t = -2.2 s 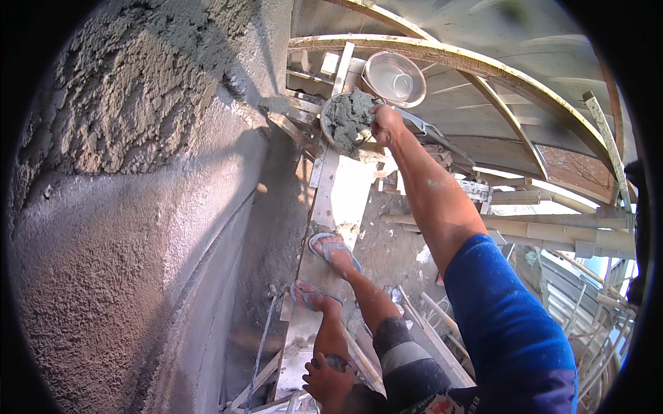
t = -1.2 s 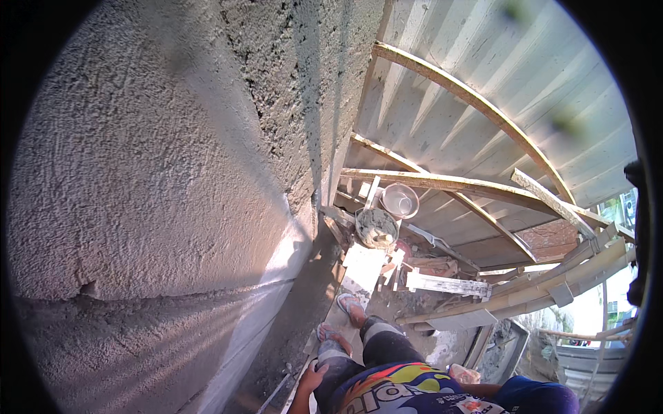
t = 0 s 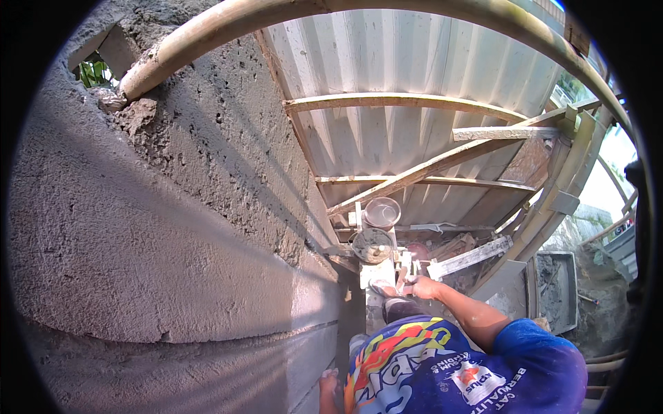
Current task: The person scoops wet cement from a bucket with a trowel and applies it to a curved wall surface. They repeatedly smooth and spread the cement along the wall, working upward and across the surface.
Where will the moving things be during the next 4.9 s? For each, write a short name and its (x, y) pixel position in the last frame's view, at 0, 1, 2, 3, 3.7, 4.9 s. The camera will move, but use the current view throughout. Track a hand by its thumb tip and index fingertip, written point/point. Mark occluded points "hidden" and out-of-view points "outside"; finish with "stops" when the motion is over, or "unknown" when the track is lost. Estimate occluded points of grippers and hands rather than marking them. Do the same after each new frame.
steel trowel with wooden handle: (403, 279) (394, 262) (379, 252) (379, 255) stops
left hand: (336, 369)/(332, 371) (370, 323)/(359, 327) (377, 314)/(359, 311) (397, 308)/(378, 308) (394, 308)/(376, 308) (387, 308)/(370, 306)
right hand: (399, 291)/(398, 285) (402, 278)/(406, 277) (381, 254)/(391, 259) (384, 257)/(389, 260) stops

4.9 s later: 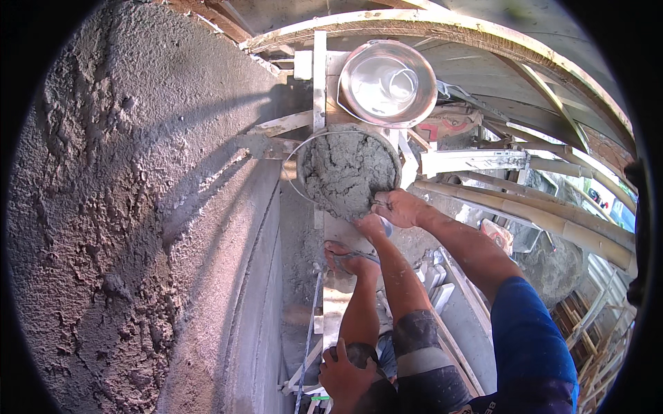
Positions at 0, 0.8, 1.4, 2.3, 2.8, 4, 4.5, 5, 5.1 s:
steel trowel with wooden handle: (363, 199) (408, 303) hidden hidden hidden hidden hidden hidden hidden
left hand: (369, 362)/(339, 341) outside unknown
right hand: (376, 210)/(378, 206) (437, 345)/(427, 342) unknown

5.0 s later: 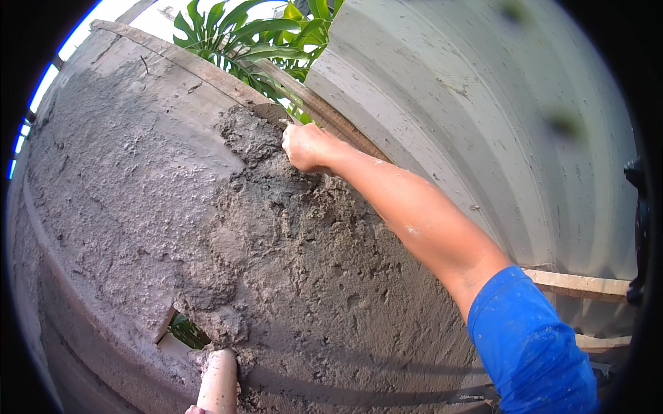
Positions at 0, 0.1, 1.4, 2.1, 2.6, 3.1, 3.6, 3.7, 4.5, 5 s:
steel trowel with wooden handle: (278, 116) (291, 127) (366, 177) (382, 200) (389, 201) (417, 220) (430, 249) (429, 249) (439, 263) (451, 273)
left hand: outside outside outside (203, 413)/outside outside (205, 410)/(188, 410) outside outside unknown
right hand: (298, 155)/(297, 152) (309, 162)/(308, 160) (378, 208)/(382, 202) (402, 230)/(402, 223) (417, 247)/(414, 233) (436, 254)/(435, 238) (448, 274)/(443, 259) (453, 278)/(448, 264) (459, 293)/(460, 286) (467, 304)/(470, 296)

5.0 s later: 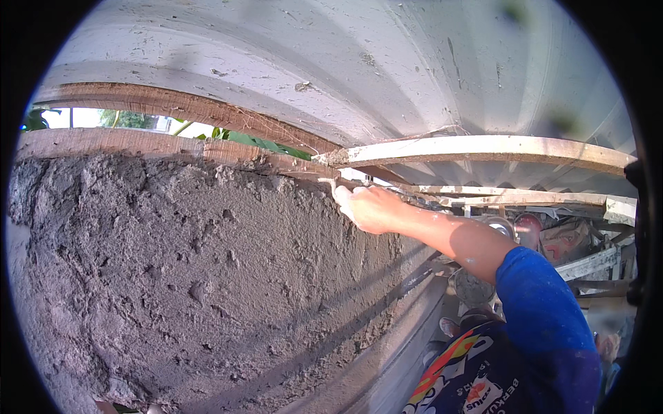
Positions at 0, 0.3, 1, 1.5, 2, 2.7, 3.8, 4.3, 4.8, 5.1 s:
steel trowel with wooden handle: (317, 179) (336, 176) (361, 192) (354, 186) (366, 190) (441, 231) (509, 283) (511, 293) (513, 305) (508, 311)
right hand: (356, 208)/(355, 196) (369, 205)/(366, 192) (375, 213)/(370, 196) (385, 213)/(377, 199) (395, 214)/(383, 198) (449, 252)/(450, 243) (510, 302)/(513, 296) (518, 312)/(521, 303) (509, 326)/(511, 312) (507, 331)/(514, 325)

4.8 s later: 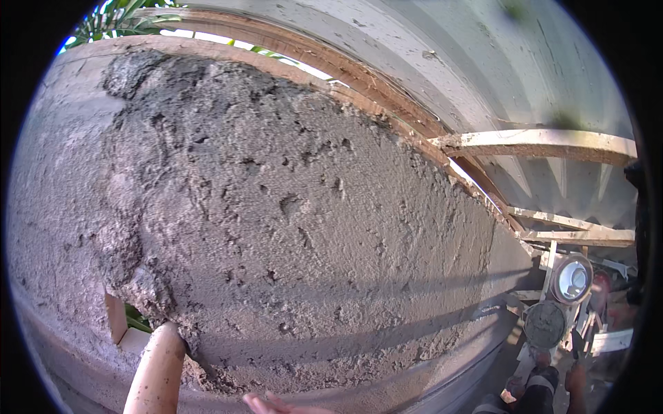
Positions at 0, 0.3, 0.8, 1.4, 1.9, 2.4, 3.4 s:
steel trowel with wooden handle: (577, 350) (569, 358) (564, 327) (551, 335) (555, 337) (546, 337) (518, 305)
left hand: outside/(276, 390) outside outside/(489, 411) outside/(491, 413) outside outside/(491, 412) outside
right hand: (567, 372)/(573, 358) (561, 381)/(569, 377) (562, 343)/(565, 342) (554, 339)/(555, 350) (559, 339)/(563, 346) (547, 341)/(550, 349) (523, 325)/(513, 326)

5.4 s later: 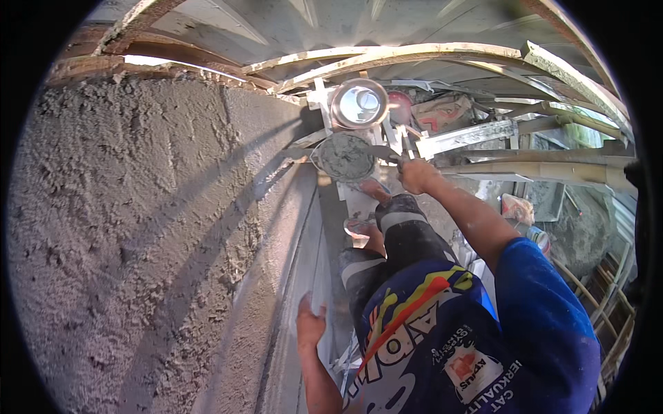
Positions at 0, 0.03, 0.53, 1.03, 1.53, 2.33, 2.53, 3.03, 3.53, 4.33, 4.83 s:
steel trowel with wooden handle: (388, 156) (389, 158) (363, 161) (355, 171) (362, 170) (360, 173) (360, 177) (279, 164) hidden (403, 138) (387, 150)
left hand: (301, 319)/(279, 307) (330, 309)/(310, 297) (381, 275)/(358, 268) (382, 276)/(360, 268) (381, 278)/(360, 270) (379, 277)/(358, 268) (378, 277)/(357, 270) (305, 308)/(295, 306) (281, 361)/(265, 357) (314, 320)/(289, 311) (373, 277)/(352, 268)
right hand: (401, 176)/(404, 172) (400, 177)/(405, 173) (369, 164)/(372, 159) (361, 170)/(370, 179) (374, 167)/(383, 170) (365, 175)/(372, 181) (371, 182)/(376, 192) (305, 178)/(285, 182) unknown

